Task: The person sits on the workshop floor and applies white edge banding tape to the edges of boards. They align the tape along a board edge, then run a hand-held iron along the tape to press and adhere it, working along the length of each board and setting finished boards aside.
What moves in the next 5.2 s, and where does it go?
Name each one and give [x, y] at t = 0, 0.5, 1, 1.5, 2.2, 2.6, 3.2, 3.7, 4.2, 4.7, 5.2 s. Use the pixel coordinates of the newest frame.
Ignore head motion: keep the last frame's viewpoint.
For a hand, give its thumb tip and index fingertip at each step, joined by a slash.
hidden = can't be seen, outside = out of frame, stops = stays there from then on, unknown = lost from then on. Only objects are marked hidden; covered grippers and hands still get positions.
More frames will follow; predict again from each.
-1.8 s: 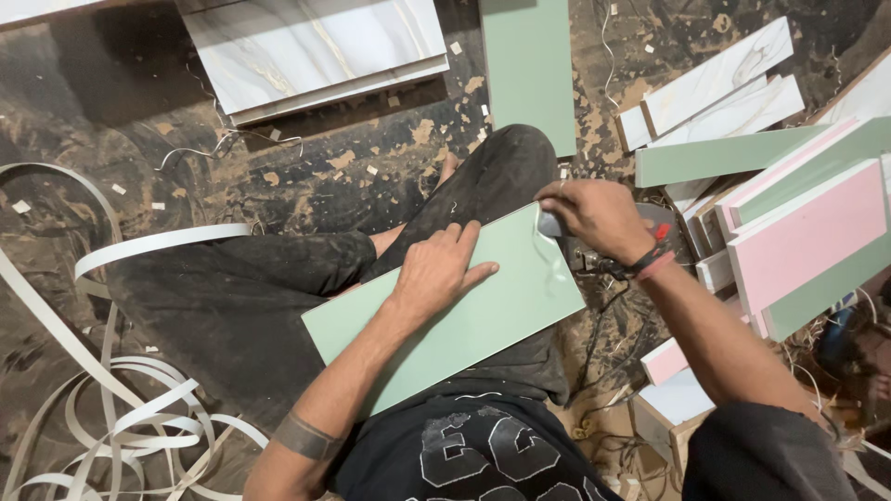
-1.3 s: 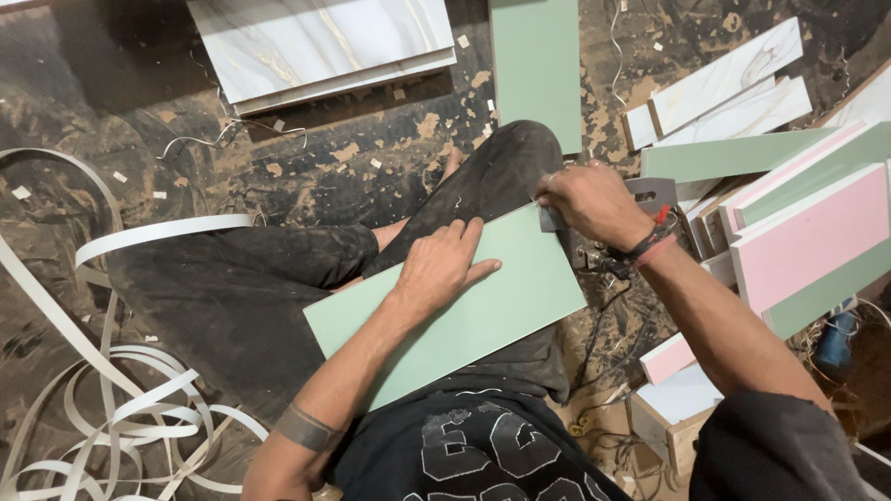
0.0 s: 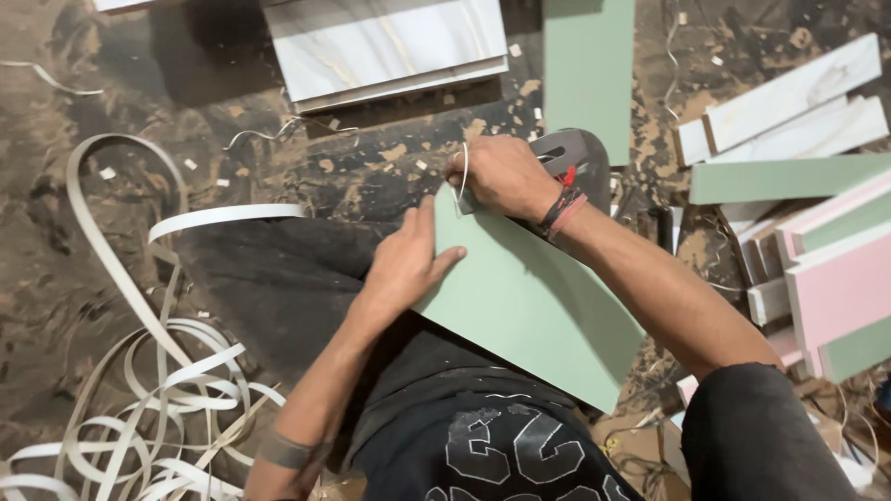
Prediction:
green laminated board: [522, 295] [528, 303] [531, 298] [428, 280] [482, 306] [477, 308] [478, 312] [502, 295] [515, 293] [511, 299] [530, 321]
flat metal scraper blade: [526, 170] [491, 129] [609, 181] [655, 233] [637, 355] [660, 294] [638, 232] [699, 318] [562, 209] [492, 141] [446, 150]
left hand: [463, 250]/[428, 191] [465, 252]/[431, 199] [458, 292]/[446, 272] [445, 146]/[458, 147] [553, 261]/[528, 233] [548, 258]/[526, 228] [545, 261]/[521, 237] [427, 250]/[391, 206] [446, 260]/[413, 217] [443, 272]/[411, 240] [456, 276]/[423, 250]
right hand: [462, 177]/[456, 176] [452, 186]/[444, 186] [596, 145]/[584, 151] [659, 200]/[647, 194] [629, 321]/[624, 311] [612, 253]/[599, 245] [577, 212]/[573, 209] [637, 296]/[634, 289] [511, 207]/[492, 197] [444, 180]/[429, 183] [431, 228]/[429, 225]

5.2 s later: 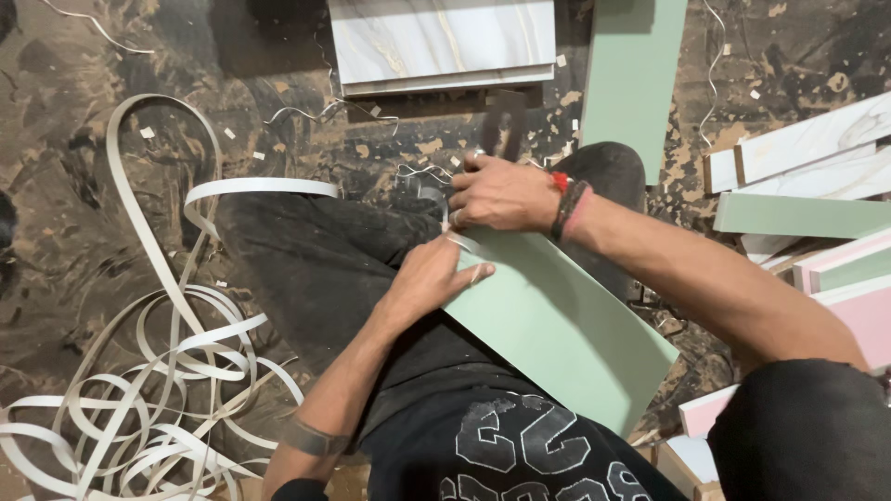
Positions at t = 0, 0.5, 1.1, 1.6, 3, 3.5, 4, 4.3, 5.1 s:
green laminated board: [557, 323] [549, 310] [685, 264] outside outside stops
green laminated board: [632, 84] [632, 84] [632, 84] [632, 84] [660, 71] [713, 77] [731, 73] [744, 180] [496, 303]
flat metal scraper blade: [498, 146] [695, 250] [732, 423] hidden hidden hidden [828, 151] outside [662, 378]
left hand: [490, 271]/[458, 242] [462, 242]/[460, 223] [541, 188]/[546, 162] [500, 231]/[498, 211] [671, 127]/[638, 127] [714, 127]/[702, 116] [496, 210]/[498, 205] [614, 240]/[643, 210] [539, 236]/[522, 234]
right hand: [473, 220]/[470, 218] [680, 242]/[705, 221] [762, 397]/[742, 381] outside [668, 127]/[678, 135] [720, 120]/[719, 130] [753, 90]/[764, 90] [796, 217]/[805, 184] [684, 355]/[663, 344]

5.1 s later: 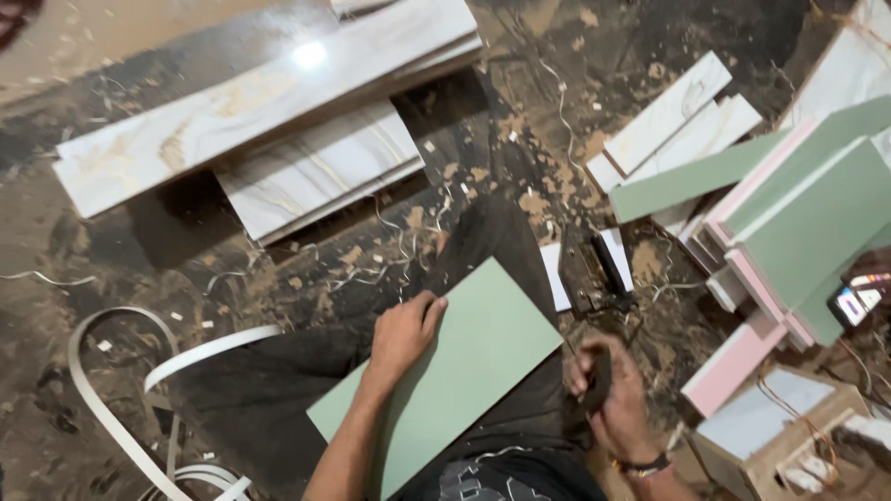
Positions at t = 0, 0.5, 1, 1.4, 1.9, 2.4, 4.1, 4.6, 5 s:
green laminated board: [439, 373] [449, 358] [441, 358] [445, 358] [448, 374] [454, 341] [427, 338] [451, 362] [451, 362]
flat metal scraper blade: [596, 383] [610, 352] [611, 329] [579, 266] [597, 249] [644, 317] [578, 263] [630, 402] [608, 391]
left hand: [443, 302]/[434, 305] [468, 303]/[453, 308] [465, 301]/[451, 304] [465, 302]/[450, 305] [480, 316]/[464, 314] [384, 318]/[345, 295] [412, 281]/[421, 259] [467, 443]/[445, 379] unknown
right hand: [603, 354]/[585, 351] [582, 329]/[583, 315] [552, 302]/[547, 294] [517, 256]/[515, 249] [538, 275]/[538, 273] [583, 324]/[573, 316] [575, 253]/[563, 249] [615, 363]/[612, 355] [587, 351]/[588, 341]

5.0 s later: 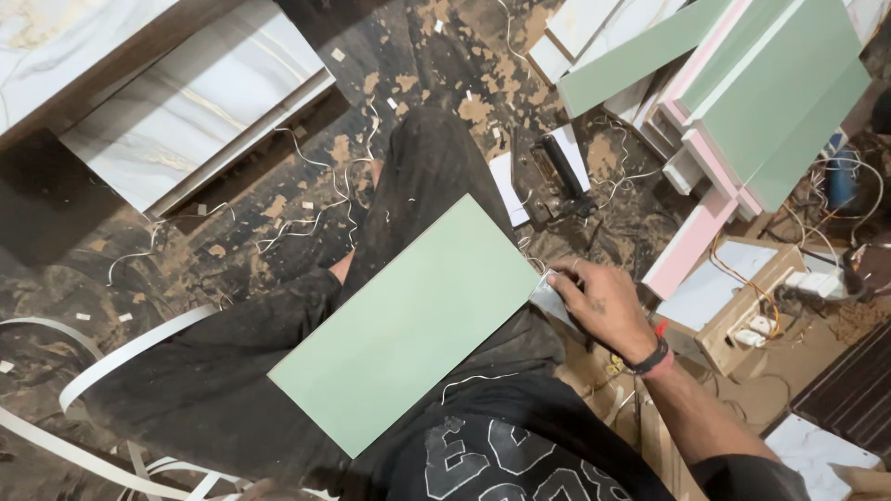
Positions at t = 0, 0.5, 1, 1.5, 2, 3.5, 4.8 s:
green laminated board: [406, 323] [402, 316] [410, 321] [412, 326] [410, 309] [433, 305] [457, 263]
flat metal scraper blade: [578, 313] [589, 294] [539, 199] [534, 172] [595, 234] [292, 169] [615, 300]
right hand: [552, 277]/[552, 264] [534, 264]/[530, 256] [472, 193]/[469, 187] [470, 197]/[463, 194] [531, 244]/[527, 235] [299, 245]/[300, 247] [593, 276]/[581, 254]

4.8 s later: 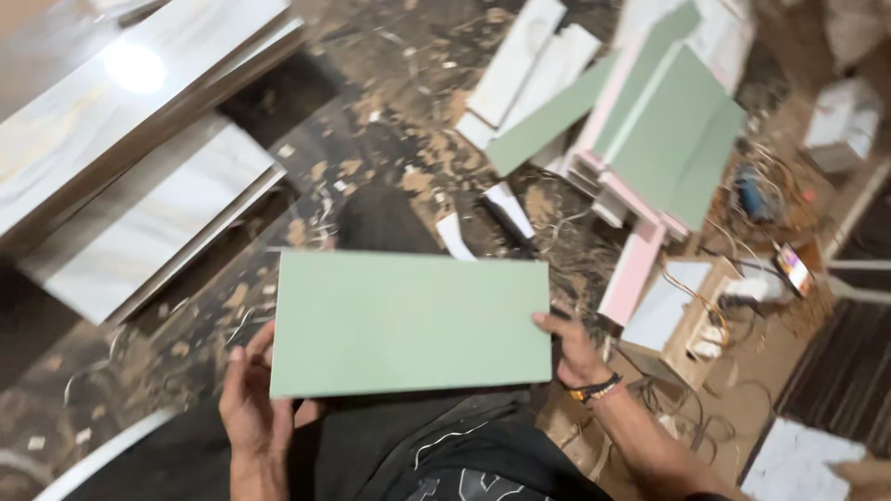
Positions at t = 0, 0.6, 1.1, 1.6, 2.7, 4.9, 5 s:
green laminated board: [412, 323] [684, 151] [673, 132] stops
flat metal scraper blade: [562, 334] [645, 244] [520, 309] [326, 410] [339, 427] [380, 354] [436, 232]
bunch of curly white tape trimmings: [277, 291] [277, 291] [277, 291] [324, 250] hidden hidden hidden
left hand: [245, 347]/[281, 322] [309, 343]/[317, 335] [327, 350]/[321, 333] [357, 425]/[347, 383] [354, 435]/[346, 407] [348, 419]/[300, 389] [246, 443]/[195, 424]
right hand: [538, 315]/[526, 296] [678, 212]/[666, 208] [651, 196]/[640, 194] [301, 292]/[296, 254] [396, 18]/outside [368, 343]/[355, 309] [428, 252]/[420, 233]

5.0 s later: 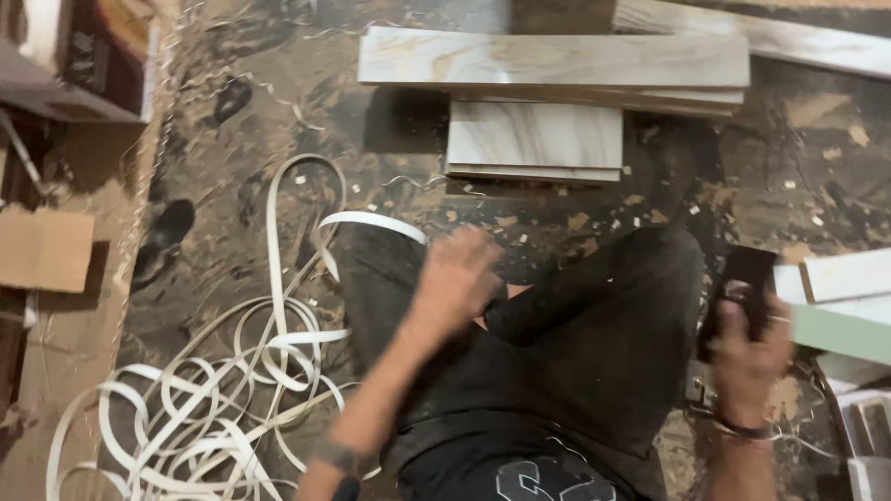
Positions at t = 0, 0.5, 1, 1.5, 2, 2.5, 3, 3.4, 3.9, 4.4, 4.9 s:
white edge banding tape: [373, 220] [294, 120] [376, 247] [353, 220] [368, 150] [483, 225] [416, 252] [395, 258] [397, 268] [392, 268] [437, 224]
long marble-patterned board: [554, 60] [554, 60] [554, 60] [554, 60] [554, 60] [554, 60] [554, 60] [557, 42] [536, 118] [539, 188] [517, 167]
left hand: [493, 283]/[493, 242] [282, 163]/[270, 155] [370, 291]/[363, 271] [357, 253]/[350, 238] [394, 200]/[390, 180] [474, 227]/[483, 206] [487, 240]/[495, 217] [482, 232]/[482, 227] [481, 232]/[480, 227] [480, 228]/[480, 221] [510, 196]/[510, 191]
right hand: [712, 307]/[723, 288] [627, 409]/[634, 403] [801, 380]/[826, 381] [764, 432]/[805, 429] [700, 395]/[713, 383] [549, 233]/[547, 197] [508, 236]/[506, 235] [576, 96]/[577, 38] [587, 150]/[572, 129] [580, 203]/[563, 185] [548, 202]/[542, 181]

